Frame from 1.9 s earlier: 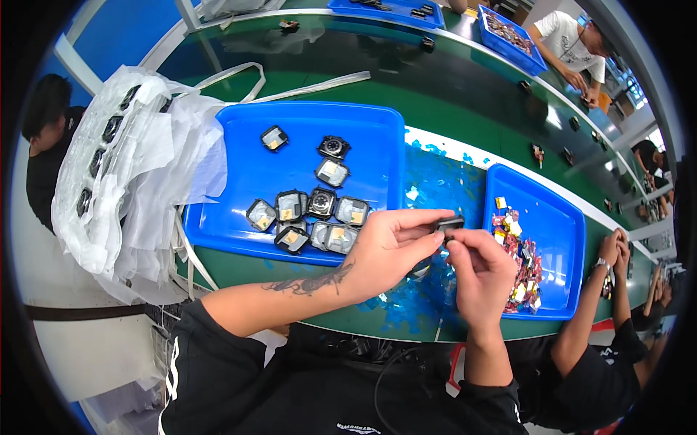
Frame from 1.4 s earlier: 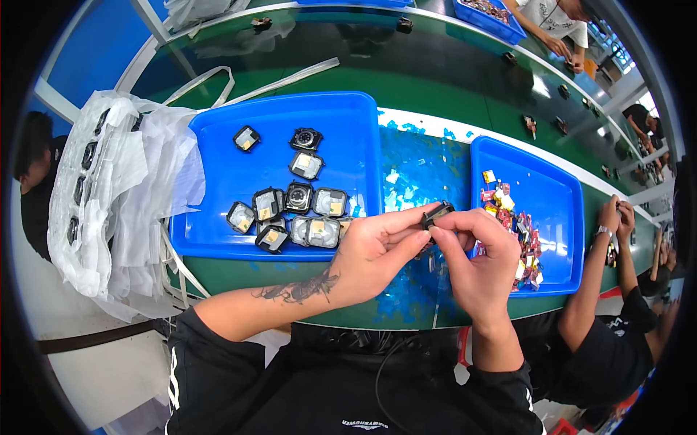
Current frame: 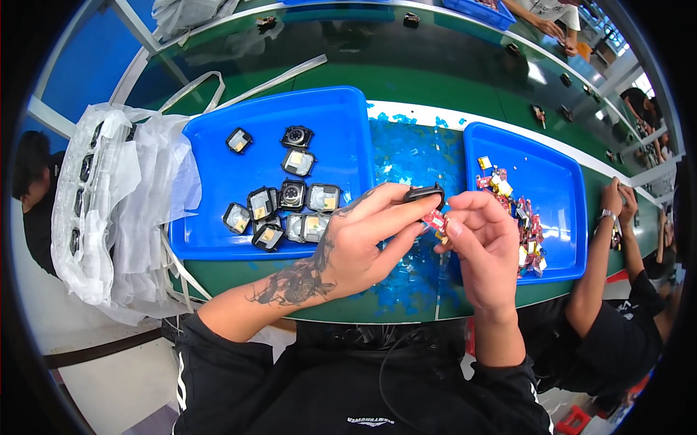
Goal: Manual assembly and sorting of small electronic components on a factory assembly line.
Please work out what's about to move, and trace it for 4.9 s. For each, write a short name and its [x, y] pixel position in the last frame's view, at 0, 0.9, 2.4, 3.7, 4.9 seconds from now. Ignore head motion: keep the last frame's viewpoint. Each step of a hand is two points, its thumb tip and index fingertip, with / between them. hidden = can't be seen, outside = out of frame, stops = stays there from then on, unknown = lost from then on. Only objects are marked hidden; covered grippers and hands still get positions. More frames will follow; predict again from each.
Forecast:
black smartwatch case: [424, 196] [426, 225] [414, 195] [468, 97] [468, 97]
black smartwatch case: [322, 197] [322, 197] [322, 197] [382, 186] [391, 194]
red circuit board with battery: [436, 222] [434, 234] [405, 212] [464, 95] [464, 95]
left hand: [413, 226]/[434, 199] [421, 243]/[422, 232] [406, 210]/[406, 157] [384, 182]/[393, 161] [420, 232]/[423, 215]
right hand: [451, 224]/[451, 203] [448, 239]/[446, 242] [436, 198]/[452, 152] [495, 191]/[498, 187] [434, 212]/[440, 210]

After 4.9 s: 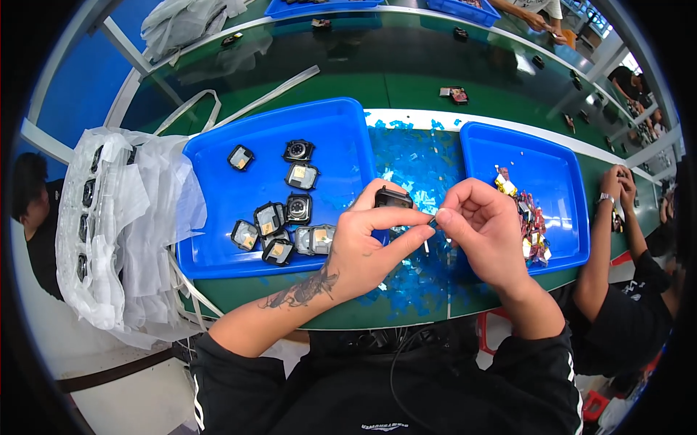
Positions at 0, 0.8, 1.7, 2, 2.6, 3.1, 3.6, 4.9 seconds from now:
black smartwatch case: [393, 201] [399, 204] [414, 200] [420, 205] [424, 209] [426, 208] [432, 215] [436, 211]
red circuit board with battery: [432, 221] [433, 236] hidden hidden hidden hidden hidden [436, 231]
left hand: [424, 235]/[426, 218] [428, 235]/[429, 223] [420, 223]/[422, 184] [428, 235]/[429, 192] [426, 232]/[430, 191] [424, 236]/[432, 193] [424, 238]/[435, 197] [426, 243]/[443, 217]
right hand: [436, 214]/[442, 212] [450, 237]/[445, 214] [436, 217]/[439, 209] [435, 219]/[431, 206] [446, 225]/[446, 217] [436, 222]/[437, 214] [435, 221]/[463, 215] [440, 235]/[458, 215]

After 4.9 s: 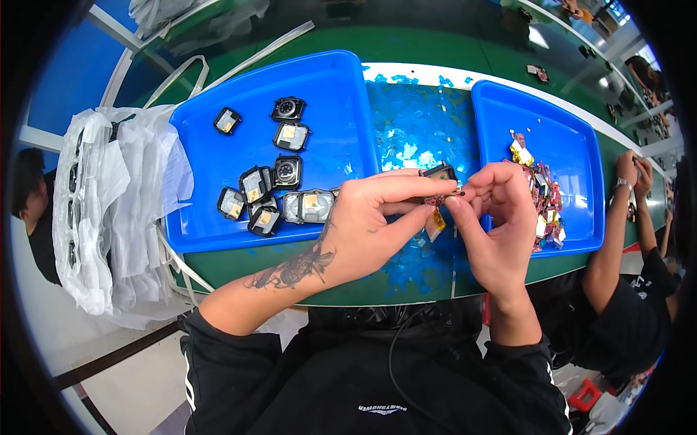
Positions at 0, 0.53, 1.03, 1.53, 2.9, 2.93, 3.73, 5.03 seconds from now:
black smartwatch case: [439, 177] [449, 114] [482, 41] stops
black smartwatch case: [291, 136] [301, 129] [311, 122] [364, 151] [392, 169] [392, 170] [402, 181] [383, 160]
red circuit board with battery: [438, 203] [443, 136] [475, 36] stops
red circuit board with battery: hidden hidden hidden hidden [420, 202] [419, 203] [427, 213] [424, 181]
left hand: [428, 213]/[449, 184] [353, 143]/[363, 111] [312, 141]/[311, 111] [369, 134]/[368, 118] [424, 208]/[426, 192] [426, 210]/[428, 194] [424, 216]/[425, 202] [414, 184]/[421, 154]
right hand: [446, 205]/[467, 182] [462, 131]/[467, 88] [453, 49]/[458, 35] [544, 142]/[547, 137] [451, 182]/[451, 174] [446, 188]/[446, 184] [446, 178]/[450, 175] [445, 176]/[442, 162]

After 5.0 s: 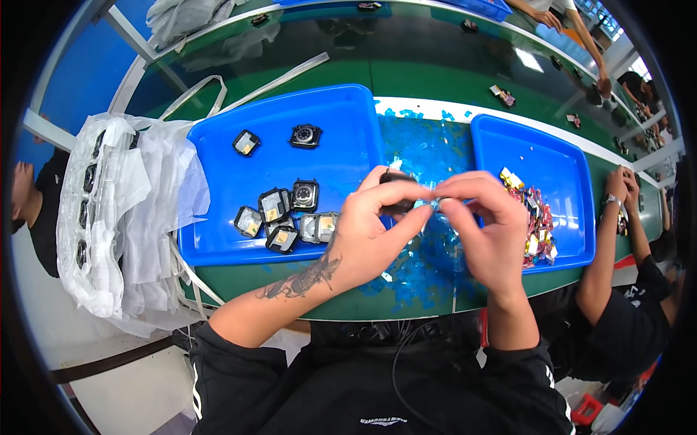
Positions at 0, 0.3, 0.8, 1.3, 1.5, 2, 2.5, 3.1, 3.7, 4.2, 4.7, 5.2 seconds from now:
black smartwatch case: [397, 187] [423, 187] [438, 188] [443, 200] [448, 207] [442, 192] [445, 216] [441, 207] [441, 207] [419, 203] [425, 87] [489, 96]
black smartwatch case: [305, 195] [305, 195] [305, 195] [305, 195] [305, 195] [305, 195] [305, 195] [305, 195] [305, 195] [305, 195] [316, 195] [417, 180]
red circuit board with battery: [432, 206] hidden hidden hidden hidden [451, 223] [455, 237] [443, 223] [437, 219] [412, 210] [419, 86] [485, 92]
left hand: [424, 209]/[430, 183] [417, 202]/[419, 149] [429, 215]/[440, 170] [425, 222]/[442, 178] [431, 222]/[447, 174] [427, 228]/[451, 203] [431, 243]/[442, 230] [434, 233]/[443, 217] [435, 233]/[450, 199] [421, 219]/[421, 169] [318, 206]/[314, 182] [408, 217]/[420, 187]
right hand: [451, 201]/[449, 189] [442, 209]/[437, 194] [442, 207]/[446, 199] [450, 214]/[465, 212] [455, 214]/[478, 209] [464, 224]/[464, 201] [466, 232]/[466, 232] [450, 233]/[464, 208] [453, 222]/[469, 185] [435, 213]/[443, 177] [425, 93]/[438, 79] [426, 172]/[413, 181]

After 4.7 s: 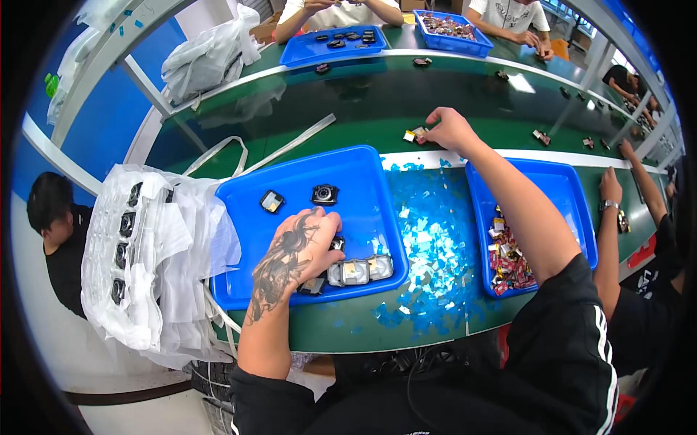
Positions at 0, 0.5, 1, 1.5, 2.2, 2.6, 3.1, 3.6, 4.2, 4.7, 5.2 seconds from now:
black smartwatch case: [421, 135] [470, 143] stops
black smartwatch case: [334, 244] [418, 223] [410, 238] [408, 224] [409, 226] [409, 227] [417, 236] [413, 230] [421, 232] [423, 258] [435, 240]
red circuit board with battery: [416, 135] [466, 141] stops
red circuit board with battery: hidden hidden hidden hidden [556, 200] [517, 222] [444, 253] [437, 249] [447, 254] [443, 260] [437, 267]
left hand: [337, 253]/[331, 232] [415, 255]/[422, 228] [410, 233]/[412, 224] [417, 242]/[426, 236] [422, 248]/[429, 239] [434, 265]/[436, 241] [437, 268]/[437, 258] [433, 261]/[431, 253] [431, 248]/[426, 220] [423, 267]/[422, 217] [430, 267]/[425, 220]
right hand: [422, 140]/[432, 125] [426, 215]/[416, 224] [526, 219]/[528, 212] [554, 193]/[554, 191] [560, 184]/[559, 185] [522, 219]/[522, 210] [447, 254]/[451, 243] [458, 254]/[457, 248] [456, 255]/[459, 246] [435, 274]/[436, 265] [448, 246]/[446, 235]

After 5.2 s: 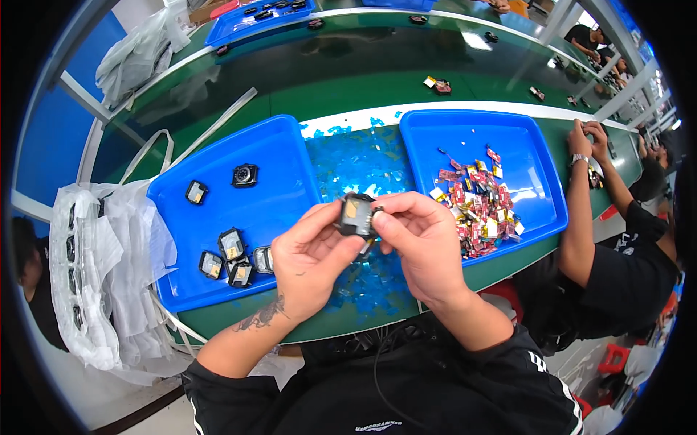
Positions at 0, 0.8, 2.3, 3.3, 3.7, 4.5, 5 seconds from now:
black smartwatch case: [358, 215] [371, 205] [370, 216] [371, 207] [371, 205] [370, 87] [366, 91]
red circuit board with battery: [367, 246] [370, 245] [388, 247] [377, 224] [374, 225] [364, 84] [364, 86]
left hand: [360, 246]/[346, 193] [362, 232]/[368, 195] [370, 246]/[376, 228] [369, 243]/[374, 204] [370, 241]/[373, 202] [252, 241]/[232, 216] [248, 212]/[227, 207]
right hand: [378, 220]/[374, 207] [377, 225]/[374, 216] [400, 240]/[400, 228] [381, 229]/[403, 217] [381, 230]/[403, 207] [370, 96]/[378, 78] [471, 72]/[475, 73]

